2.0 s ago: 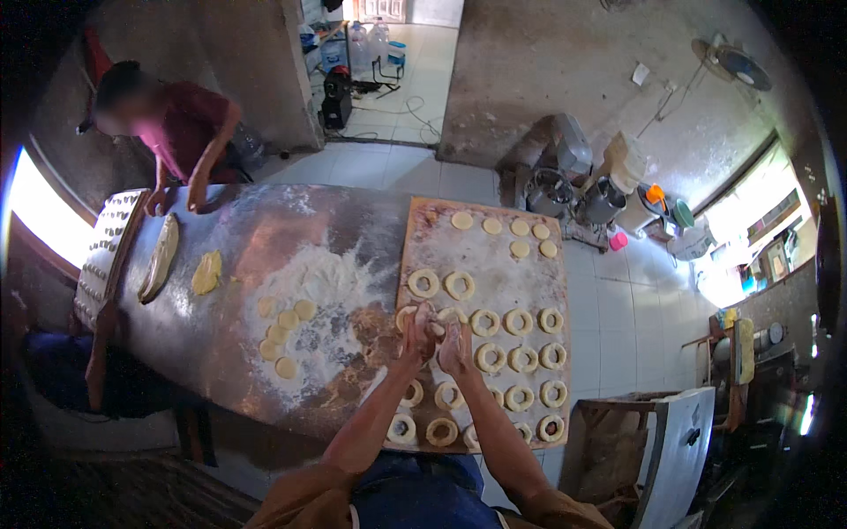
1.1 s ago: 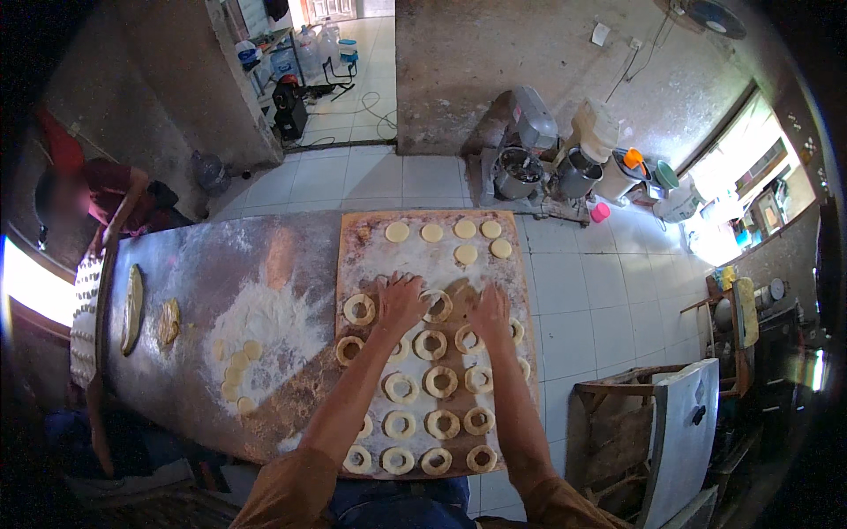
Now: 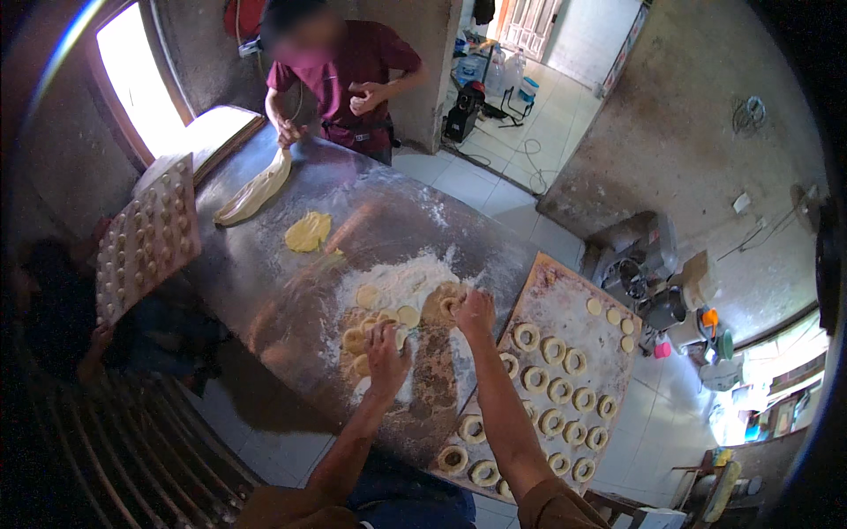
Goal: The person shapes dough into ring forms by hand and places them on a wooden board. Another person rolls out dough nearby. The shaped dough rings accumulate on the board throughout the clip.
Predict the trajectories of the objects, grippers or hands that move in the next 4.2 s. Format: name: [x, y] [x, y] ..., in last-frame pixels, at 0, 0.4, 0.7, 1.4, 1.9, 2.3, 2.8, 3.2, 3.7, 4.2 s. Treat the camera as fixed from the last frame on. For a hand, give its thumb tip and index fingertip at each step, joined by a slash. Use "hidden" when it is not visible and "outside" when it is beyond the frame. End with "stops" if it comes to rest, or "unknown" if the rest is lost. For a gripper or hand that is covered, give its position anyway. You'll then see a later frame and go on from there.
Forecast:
round dough piece: [451, 305] [461, 328] [470, 339] [484, 363] [527, 386] [557, 395] [575, 389] [579, 384] [594, 372] [594, 372]
left hand: [405, 338]/[400, 325] [455, 332]/[455, 326] [463, 337]/[466, 326] [479, 343]/[483, 347] [509, 361]/[518, 366] [544, 366]/[548, 374] [569, 362]/[569, 367] [569, 360]/[569, 368] [573, 346]/[575, 333] [558, 351]/[555, 337]
right hand: [457, 304]/[465, 296] [461, 335]/[474, 325] [471, 347]/[494, 326] [502, 352]/[499, 348] [538, 375]/[524, 391] [582, 386]/[555, 397] [594, 383]/[576, 397] [598, 381]/[583, 388] [599, 393]/[615, 380] [567, 373]/[567, 361]

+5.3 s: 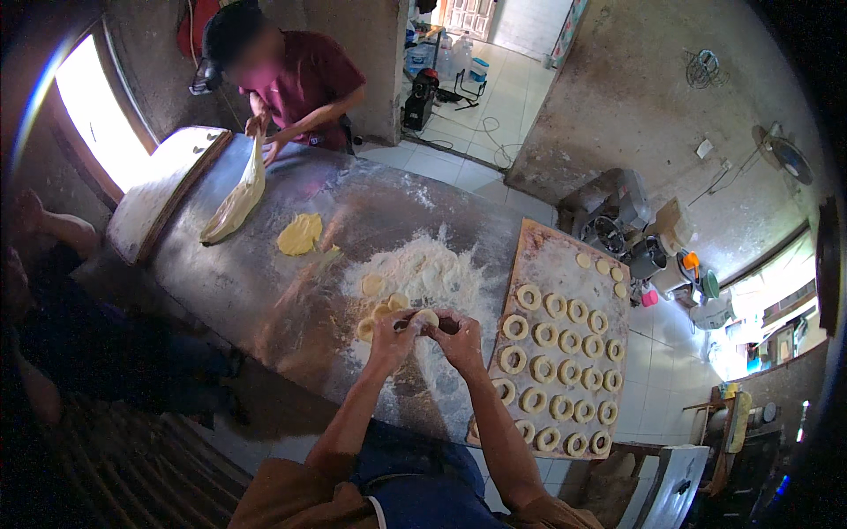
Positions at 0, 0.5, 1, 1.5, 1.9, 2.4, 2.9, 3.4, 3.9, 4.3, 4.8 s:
round dough piece: [425, 320] [417, 332] [448, 332] [513, 340] [572, 341] [632, 327] [620, 326] stops
round dough piece: [584, 261] [584, 261] [584, 261] [584, 261] [584, 261] [584, 261] [584, 261] [592, 286] [401, 277] stops
round dough piece: [619, 290] [619, 290] [619, 290] [619, 290] [619, 290] [619, 290] [619, 290] [619, 296] [450, 279] [437, 306] [417, 322]
left hand: [419, 322]/[416, 312] [408, 338]/[410, 320] [426, 318]/[434, 323] [497, 318]/[503, 322] [554, 319]/[558, 328] [597, 305]/[595, 308] [603, 310]/[601, 297] [583, 289]/[579, 274] [403, 286]/[385, 270] [433, 308]/[431, 299] [413, 316]/[410, 303]
right hand: [426, 326]/[431, 314] [435, 317]/[426, 311] [474, 313]/[451, 332] [532, 329]/[513, 337] [583, 333]/[569, 342] [621, 326]/[618, 328] [617, 322]/[624, 316] [604, 298]/[608, 292] [447, 277]/[455, 265] [442, 310]/[456, 292] [446, 301]/[435, 312]

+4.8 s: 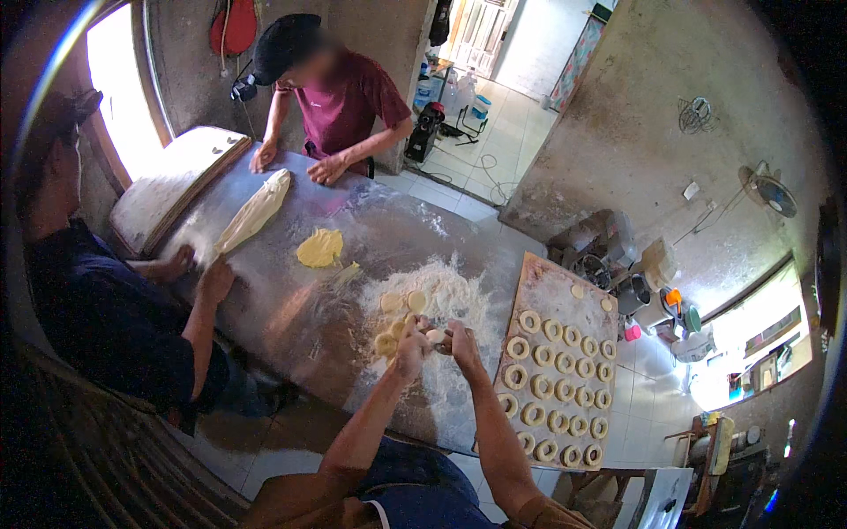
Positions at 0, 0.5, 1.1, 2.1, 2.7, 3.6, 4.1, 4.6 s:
round dough piece: [435, 337] [452, 350] [505, 348] [528, 301] stops
round dough piece: [577, 291] [577, 291] [577, 291] [567, 295] [526, 296] [439, 324] [422, 335] [445, 340]
left hand: [430, 333]/[427, 321] [438, 326]/[444, 334] [485, 326]/[491, 331] [513, 292]/[508, 283] [471, 336]/[466, 329] [436, 324]/[434, 317] [412, 329]/[411, 314] [423, 323]/[431, 323]
right hand: [459, 321]/[447, 331] [467, 326]/[449, 344] [512, 337]/[499, 353] [554, 298]/[566, 289] [525, 297]/[526, 289] [442, 331]/[456, 307] [460, 315]/[439, 325] [448, 323]/[441, 333]

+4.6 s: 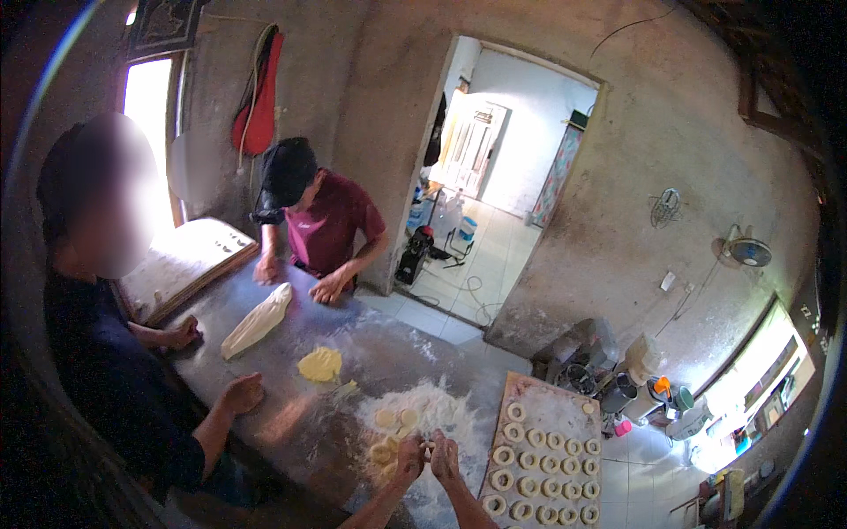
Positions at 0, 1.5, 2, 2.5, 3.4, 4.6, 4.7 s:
round dough piece: [427, 448] [527, 409] stops
round dough piece: [589, 409] [589, 409] [575, 401] [433, 413] [404, 437] [514, 447] [516, 449]
left hand: [406, 434]/[414, 433] [512, 406]/[506, 397] [478, 438]/[473, 431] [418, 442]/[412, 439] [400, 429]/[402, 419] [498, 429]/[503, 434] [504, 430]/[508, 435]
right hand: [430, 434]/[423, 442] [558, 411]/[569, 404] [560, 407]/[563, 402] [435, 416]/[439, 404] [439, 418]/[425, 422] [516, 443]/[509, 455] [520, 442]/[514, 454]

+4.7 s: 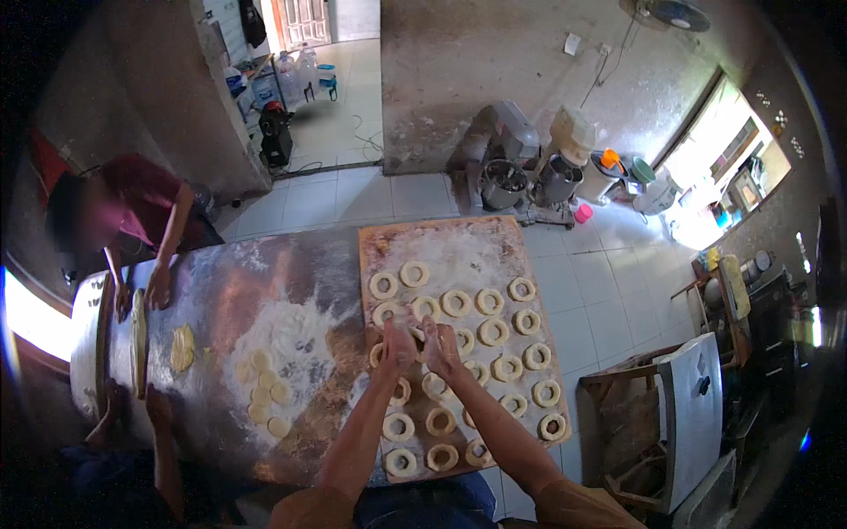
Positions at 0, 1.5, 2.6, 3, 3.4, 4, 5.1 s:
round dough piece: [259, 360] [280, 353] [282, 402] [326, 392] [403, 352] [492, 267] [493, 262]
round dough piece: [417, 336] [453, 266] stops
left hand: [395, 311]/[406, 314] [282, 359]/[270, 347] [263, 391]/[266, 374] [296, 366]/[313, 366] [379, 331]/[391, 325] [471, 259]/[470, 257] [276, 393]/[262, 385]
right hand: [418, 325]/[421, 340] [368, 359]/[363, 346] [296, 374]/[295, 387] [323, 375]/[326, 390] [405, 342]/[397, 352] [495, 268]/[497, 264] [355, 386]/[349, 369]

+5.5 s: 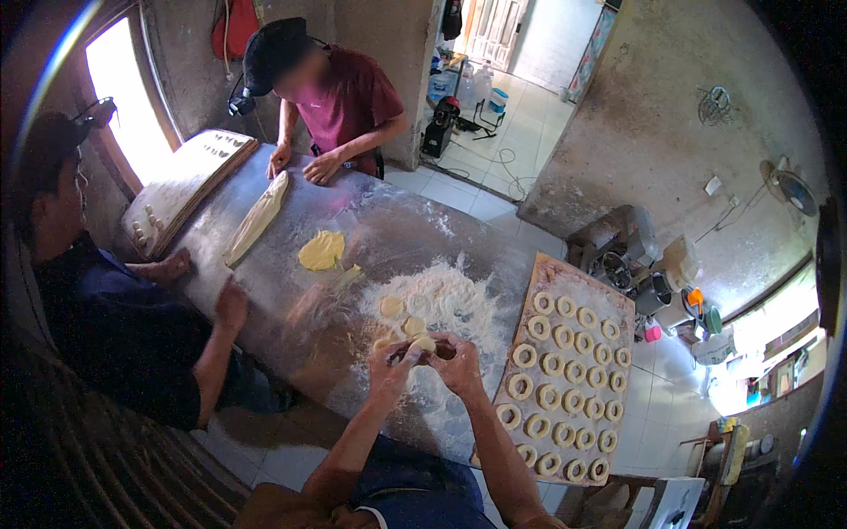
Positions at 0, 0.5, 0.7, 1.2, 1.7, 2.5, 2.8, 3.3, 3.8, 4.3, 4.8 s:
round dough piece: [422, 346] [426, 351] [446, 356] [536, 361] [606, 354] [627, 334] stops
round dough piece: [399, 372] [399, 372] [399, 372] [399, 372] hidden hidden hidden [425, 368] [426, 370] [431, 376] [474, 384]
left hand: [417, 351]/[416, 344] [413, 355]/[415, 331] [432, 349]/[435, 338] [521, 339]/[527, 331] [601, 336]/[600, 340] [603, 338]/[603, 321] [441, 368]/[434, 356] [420, 369]/[416, 362] [422, 373]/[422, 367] [418, 374]/[426, 362] [464, 352]/[472, 362]
right hand: [426, 354]/[430, 334] [446, 343]/[437, 344] [458, 343]/[442, 357] [554, 359]/[541, 370] [619, 350]/[606, 359] [627, 355]/[634, 346] [617, 398]/[615, 394] [450, 375]/[449, 362] [431, 377]/[436, 359] [455, 370]/[445, 372] [491, 366]/[475, 372]

